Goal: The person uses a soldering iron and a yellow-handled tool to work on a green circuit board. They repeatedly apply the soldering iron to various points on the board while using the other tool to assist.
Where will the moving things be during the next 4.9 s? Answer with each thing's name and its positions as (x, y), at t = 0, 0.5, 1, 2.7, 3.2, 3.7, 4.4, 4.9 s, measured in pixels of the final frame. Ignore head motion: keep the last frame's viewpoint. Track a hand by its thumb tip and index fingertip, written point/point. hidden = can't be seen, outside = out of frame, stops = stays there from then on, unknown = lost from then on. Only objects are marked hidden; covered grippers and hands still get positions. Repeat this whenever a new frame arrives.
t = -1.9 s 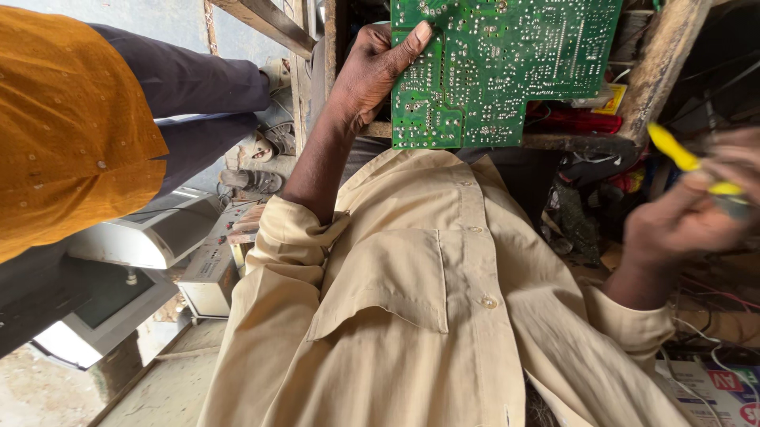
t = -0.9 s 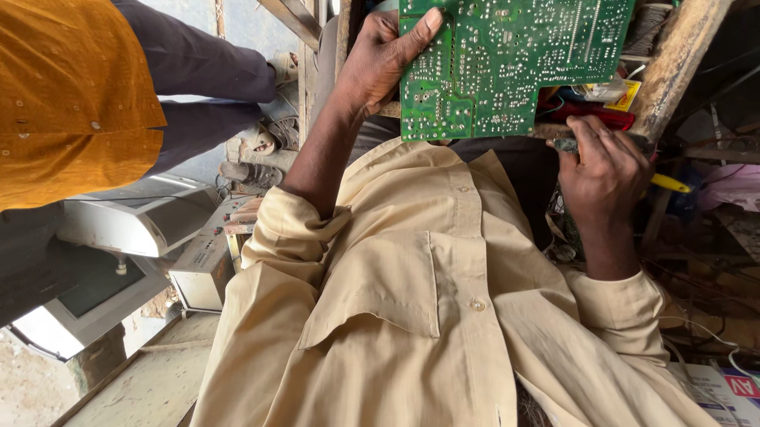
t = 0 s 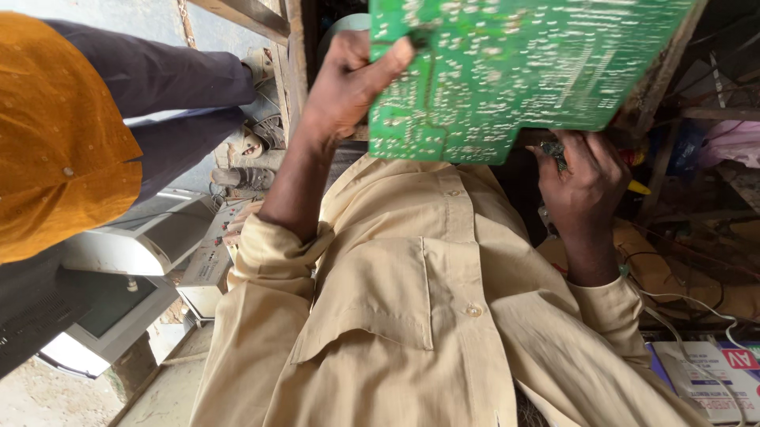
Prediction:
green circuit board: (513, 69) (514, 42) (530, 32) (519, 39) stops
yellow toothbrush: (633, 185) (627, 190) (607, 165) (360, 55) (359, 67) (362, 66) (388, 69) (451, 59)
left hand: (410, 49)/(384, 82) (427, 19)/(429, 34) (441, 20)/outside (382, 68)/(361, 29) (380, 75)/(361, 33) (382, 75)/(362, 30) (402, 89)/(383, 34) (442, 115)/(442, 58)
right hand: (539, 146)/(554, 123) (537, 149)/(554, 127) (594, 157)/(602, 150) unknown

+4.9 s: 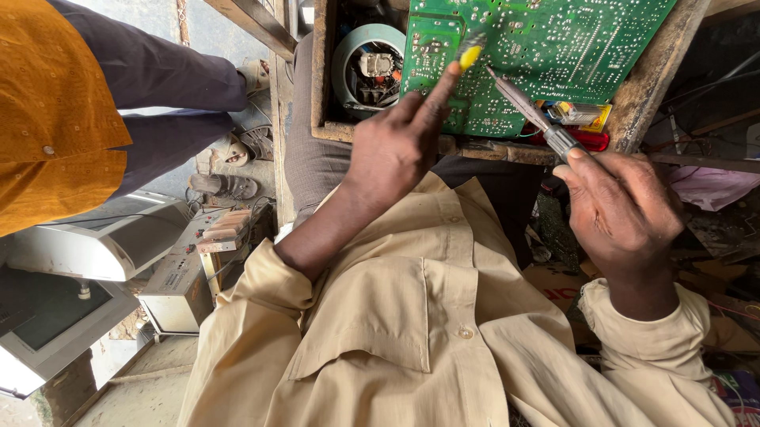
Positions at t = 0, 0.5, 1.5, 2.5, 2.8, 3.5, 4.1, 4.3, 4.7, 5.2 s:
yellow toothbrush: (457, 71) (474, 80) (424, 92) (467, 73) (479, 96) (414, 90) (423, 100) (424, 100) (451, 90) (471, 139)
soldering iron: (556, 136) (559, 136) (561, 142) (554, 138) (610, 133) (555, 144) (545, 149) (546, 147) (543, 147) (580, 145)
left hand: (444, 125)/(450, 68) (442, 136)/(468, 76) (423, 121)/(427, 72) (441, 134)/(459, 73) (442, 144)/(473, 95) (416, 122)/(421, 79) (424, 125)/(428, 73) (427, 126)/(430, 73) (444, 136)/(449, 78) (438, 144)/(456, 83)
right hand: (560, 163)/(573, 149) (569, 162)/(586, 152) (568, 162)/(591, 155) (560, 159)/(573, 153) (611, 163)/(637, 157) (563, 165)/(585, 158) (556, 169)/(557, 171) (559, 168)/(557, 167) (550, 168)/(556, 166) (588, 174)/(609, 167)

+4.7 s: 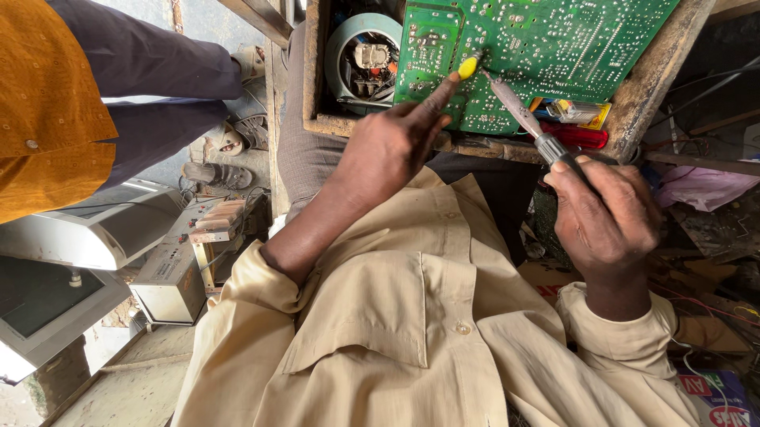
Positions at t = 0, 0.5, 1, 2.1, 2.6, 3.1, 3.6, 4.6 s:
yellow toothbrush: (454, 83) (472, 133) (471, 138) (423, 113) (450, 87) (466, 89) (471, 112) (379, 54)
soldering iron: (546, 144) (584, 143) (578, 141) (543, 146) (548, 140) (561, 142) (594, 140) (537, 140)
left hand: (446, 130)/(452, 71) (438, 137)/(459, 76) (436, 155)/(445, 161) (432, 137)/(440, 78) (446, 131)/(450, 71) (432, 139)/(455, 88) (431, 158)/(429, 165) (391, 79)/(376, 31)
right hand: (553, 165)/(559, 163) (591, 172)/(613, 165) (591, 165)/(613, 163) (555, 170)/(559, 167) (556, 166)/(568, 153) (577, 164)/(596, 157) (601, 164)/(626, 159) (545, 160)/(562, 153)

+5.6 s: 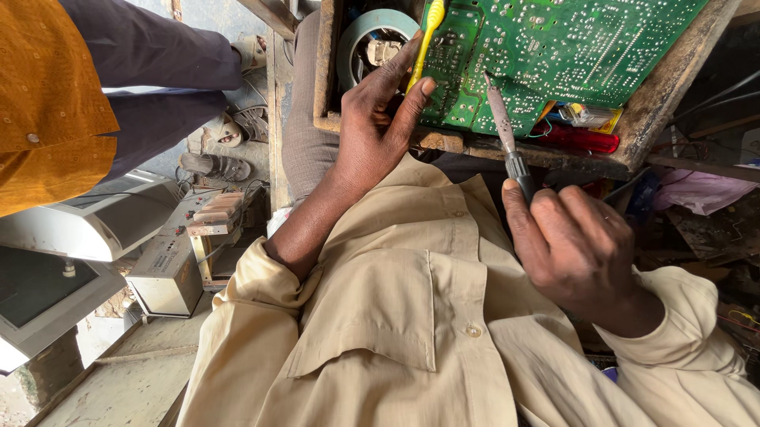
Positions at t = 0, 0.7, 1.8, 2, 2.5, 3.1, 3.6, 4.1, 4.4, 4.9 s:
yellow toothbrush: (422, 57) (475, 73) (478, 131) (398, 50) (390, 64) (397, 46) (395, 48) (395, 52) (396, 52) (473, 70)
soldering iron: (514, 164) (520, 165) (593, 150) (580, 140) (571, 137) (584, 110) (581, 106) (581, 113) (581, 116) (585, 119)
left hand: (430, 86)/(417, 32) (455, 139)/(464, 75) (450, 178)/(462, 155) (411, 82)/(400, 37) (416, 79)/(389, 18) (413, 68)/(397, 8) (414, 64)/(402, 31) (409, 66)/(398, 30) (422, 75)/(380, 14) (456, 134)/(458, 72)
right hand: (525, 201)/(513, 178) (522, 194)/(519, 182) (603, 179)/(634, 171) (606, 163)/(623, 153) (601, 154)/(605, 153) (618, 109)/(614, 114) (611, 101)/(609, 103) (609, 121)/(616, 111) (608, 121)/(612, 117) (611, 126)/(613, 124)

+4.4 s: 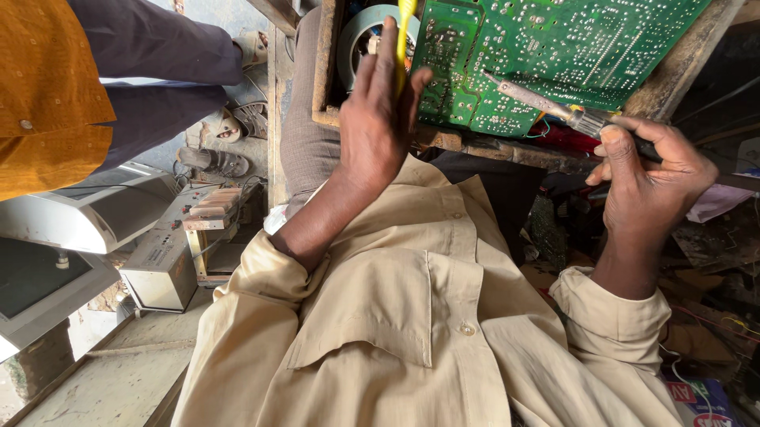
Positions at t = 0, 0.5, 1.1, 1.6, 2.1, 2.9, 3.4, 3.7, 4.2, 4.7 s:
yellow toothbrush: (401, 53) (476, 73) (498, 101) (468, 140) (403, 63) (401, 67) (402, 66) (402, 66) (424, 44) (475, 67)
soldering iron: (582, 120) (586, 124) (693, 121) (610, 139) (580, 128) (583, 112) (588, 104) (587, 109) (583, 118) (581, 118)
left hand: (426, 76)/(387, 15) (458, 136)/(462, 74) (449, 149)/(473, 123) (451, 163)/(467, 144) (430, 74)/(406, 16) (410, 88)/(419, 28) (410, 89)/(416, 24) (412, 89)/(416, 22) (430, 93)/(406, 33) (445, 138)/(461, 70)
right hand: (608, 125)/(612, 122) (611, 131)/(613, 129) (722, 153)/(708, 144) (656, 147)/(643, 150) (620, 138)/(611, 144) (615, 114)/(616, 114) (615, 102)/(613, 101) (612, 106)/(612, 103) (611, 126)/(614, 122) (609, 125)/(609, 125)

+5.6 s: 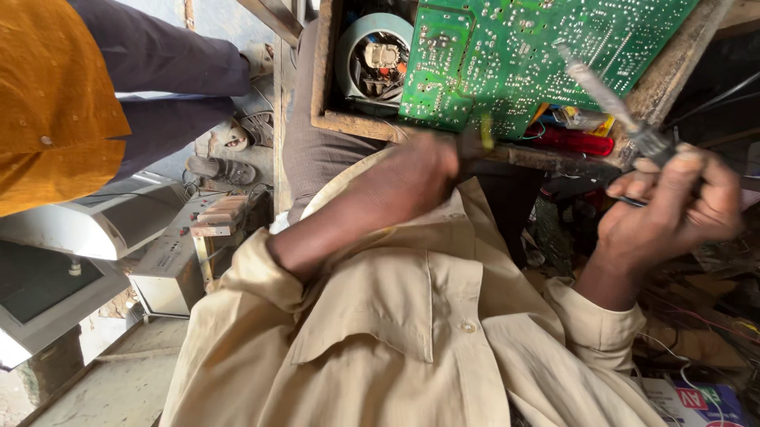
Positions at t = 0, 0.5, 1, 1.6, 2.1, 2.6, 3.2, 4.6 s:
yellow toothbrush: (482, 135) (391, 71) (390, 66) (393, 60) (394, 59) (394, 57) (395, 57) (426, 52)
soldering iron: (639, 133) (575, 126) (572, 124) (576, 123) (577, 115) (579, 105) (578, 101) (570, 113)
left hand: (443, 157)/(466, 130) (417, 67)/(389, 11) (410, 71)/(390, 16) (407, 75)/(394, 17) (404, 77)/(403, 21) (404, 77)/(403, 21) (403, 78)/(403, 22) (431, 105)/(403, 46)
right hand: (690, 155)/(671, 156) (616, 133)/(608, 140) (613, 130)/(605, 140) (616, 131)/(608, 135) (602, 119)/(606, 118) (600, 110)/(606, 108) (600, 106)/(603, 103) (589, 119)/(597, 114)

